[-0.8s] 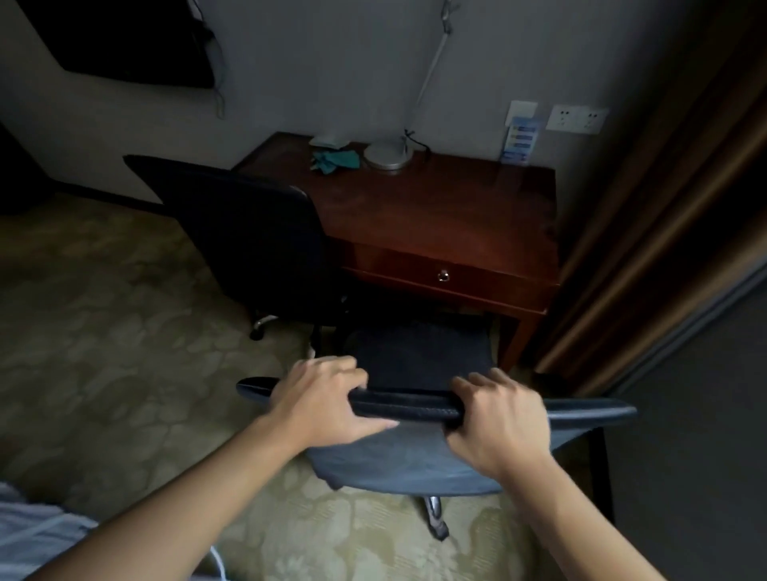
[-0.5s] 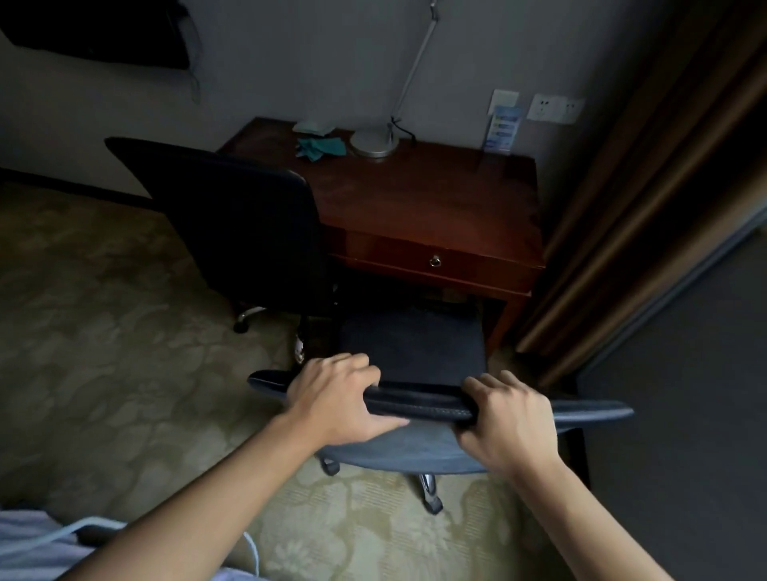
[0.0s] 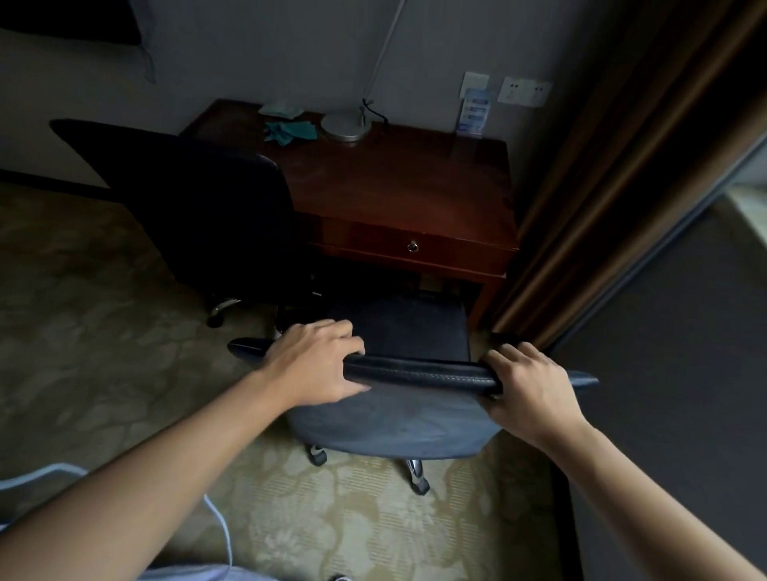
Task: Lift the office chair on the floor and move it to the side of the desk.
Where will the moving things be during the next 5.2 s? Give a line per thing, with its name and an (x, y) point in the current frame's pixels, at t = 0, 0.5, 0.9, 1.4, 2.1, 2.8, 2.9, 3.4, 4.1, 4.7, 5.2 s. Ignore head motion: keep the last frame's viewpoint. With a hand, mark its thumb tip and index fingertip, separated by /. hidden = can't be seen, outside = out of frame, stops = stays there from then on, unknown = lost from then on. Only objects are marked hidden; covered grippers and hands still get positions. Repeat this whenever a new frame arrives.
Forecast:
office chair with gray-blue back: (398, 410) (386, 342) (399, 289) (426, 265) (425, 327) (400, 268) (396, 266) (395, 255) (391, 243) (415, 205) (420, 211)
left hand: (374, 383)/(361, 356) (362, 319)/(347, 299) (389, 256)/(376, 236) (406, 232)/(388, 211) (389, 314)/(370, 288) (396, 228)/(380, 208) (393, 225)/(377, 207) (394, 218)/(376, 201) (374, 216)/(356, 199) (400, 191)/(381, 175) (404, 185)/(383, 174)
right hand: (486, 401)/(493, 379) (459, 329)/(465, 312) (463, 266)/(470, 243) (474, 238)/(485, 223) (485, 316)/(489, 296) (470, 247)/(480, 230) (466, 245)/(477, 228) (466, 235)/(475, 221) (451, 236)/(457, 223) (473, 191)/(477, 187) (468, 195)/(478, 185)

